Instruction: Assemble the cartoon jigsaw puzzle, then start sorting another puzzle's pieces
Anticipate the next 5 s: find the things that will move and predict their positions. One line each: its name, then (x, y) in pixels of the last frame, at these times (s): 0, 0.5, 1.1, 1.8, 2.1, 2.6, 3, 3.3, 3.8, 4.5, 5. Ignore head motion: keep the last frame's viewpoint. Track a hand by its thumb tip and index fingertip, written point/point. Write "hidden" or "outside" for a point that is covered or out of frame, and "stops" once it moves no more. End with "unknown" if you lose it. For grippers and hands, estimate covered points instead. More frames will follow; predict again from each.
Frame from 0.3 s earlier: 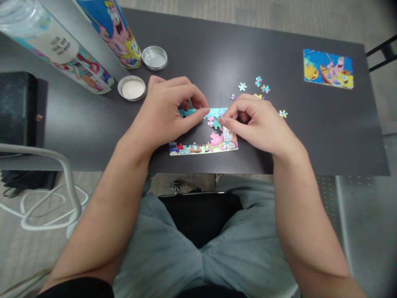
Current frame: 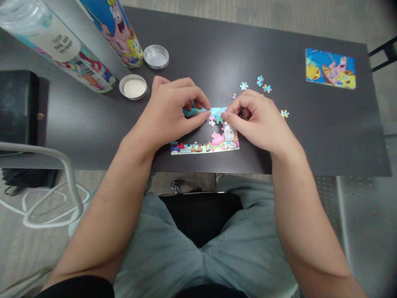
left hand: (205, 114)/(206, 114) (208, 120)/(208, 117) (207, 122)/(208, 117) (210, 119)/(208, 117) (210, 116)/(208, 116) (208, 116)/(206, 116) (205, 109)/(201, 113) (203, 104)/(199, 111) (200, 101)/(196, 108) (201, 99)/(196, 106) (202, 102)/(197, 107)
right hand: (224, 117)/(228, 121) (222, 116)/(228, 117) (220, 126)/(221, 119) (225, 116)/(219, 116) (229, 118)/(220, 124) (236, 118)/(220, 124) (287, 86)/(277, 84) (273, 96)/(266, 93) (280, 115)/(277, 113) (281, 116)/(272, 110) (276, 102)/(273, 94)

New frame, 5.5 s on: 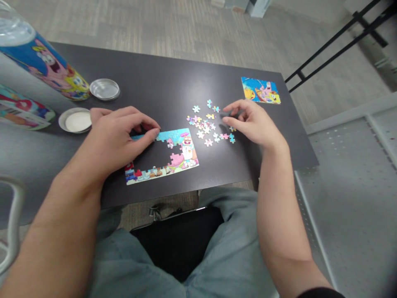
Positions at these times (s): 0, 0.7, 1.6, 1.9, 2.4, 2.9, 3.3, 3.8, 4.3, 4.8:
right hand: (223, 122)/(222, 114) (222, 136)/(226, 132) (218, 117)/(219, 112) (221, 114)/(216, 111) (198, 122)/(195, 119) (193, 125)/(187, 120) (197, 122)/(192, 117) (203, 117)/(199, 114) (196, 129)/(192, 122) (223, 112)/(224, 111)

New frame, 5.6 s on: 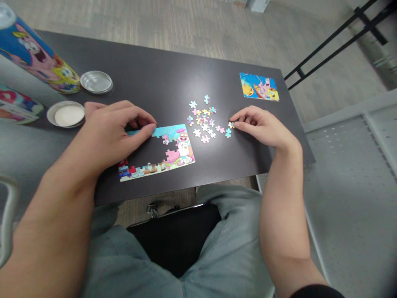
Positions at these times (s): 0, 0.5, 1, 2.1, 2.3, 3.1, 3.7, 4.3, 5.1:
left hand: (152, 123)/(152, 128) (152, 124)/(152, 128) (153, 124)/(154, 128) (155, 125)/(155, 129) (156, 126)/(156, 129) (157, 125)/(158, 130) stops
right hand: (231, 127)/(230, 123) (227, 126)/(237, 126) (225, 126)/(230, 125) (221, 129)/(218, 129) (222, 127)/(219, 126) (216, 134)/(224, 131) (219, 133)/(223, 129) (204, 113)/(203, 108) (207, 143)/(208, 140)

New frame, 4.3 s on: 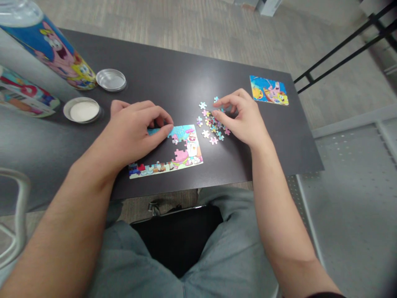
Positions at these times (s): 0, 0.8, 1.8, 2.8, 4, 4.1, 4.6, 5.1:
pink jigsaw piece: (214, 140) (213, 143) (175, 147) stops
left hand: (170, 127)/(170, 130) (168, 125)/(170, 129) (173, 129)/(175, 132) (181, 141)/(175, 132) (171, 127)/(169, 130) stops
right hand: (213, 114)/(212, 109) (215, 144)/(216, 141) (178, 148)/(179, 150) (219, 116)/(221, 116) (230, 120)/(227, 119) (228, 120)/(226, 119) (235, 114)/(230, 109) (236, 141)/(238, 129)

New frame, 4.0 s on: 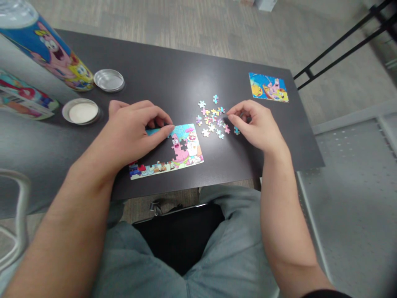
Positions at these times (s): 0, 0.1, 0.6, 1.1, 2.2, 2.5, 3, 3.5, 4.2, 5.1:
right hand: (230, 118)/(227, 118) (228, 118)/(226, 117) (235, 112)/(230, 107) (236, 139)/(238, 127) (237, 130)/(243, 127) (236, 127)/(242, 126) (231, 121)/(227, 117) (216, 132)/(210, 128) (232, 122)/(229, 120) (229, 133)/(226, 127)

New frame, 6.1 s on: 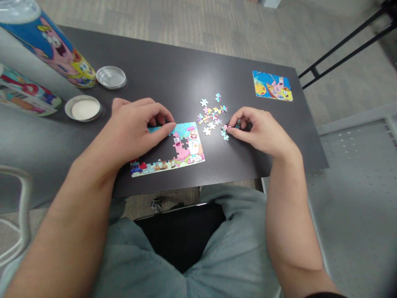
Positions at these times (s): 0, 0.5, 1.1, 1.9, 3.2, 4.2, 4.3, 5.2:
pink and blue jigsaw piece: (225, 128) (205, 130) (182, 143) stops
left hand: (177, 127)/(171, 128) (174, 126)/(172, 127) (175, 128)/(174, 129) (178, 130)/(175, 131) (178, 130)/(174, 130) (173, 128)/(170, 130) (170, 125)/(165, 126) (163, 118)/(155, 103)
right hand: (224, 132)/(230, 130) (198, 133)/(202, 128) (177, 143)/(185, 144) (180, 141)/(186, 141) (183, 140)/(187, 136) (231, 108)/(231, 108) (229, 113)/(229, 112) (207, 116)/(208, 113)

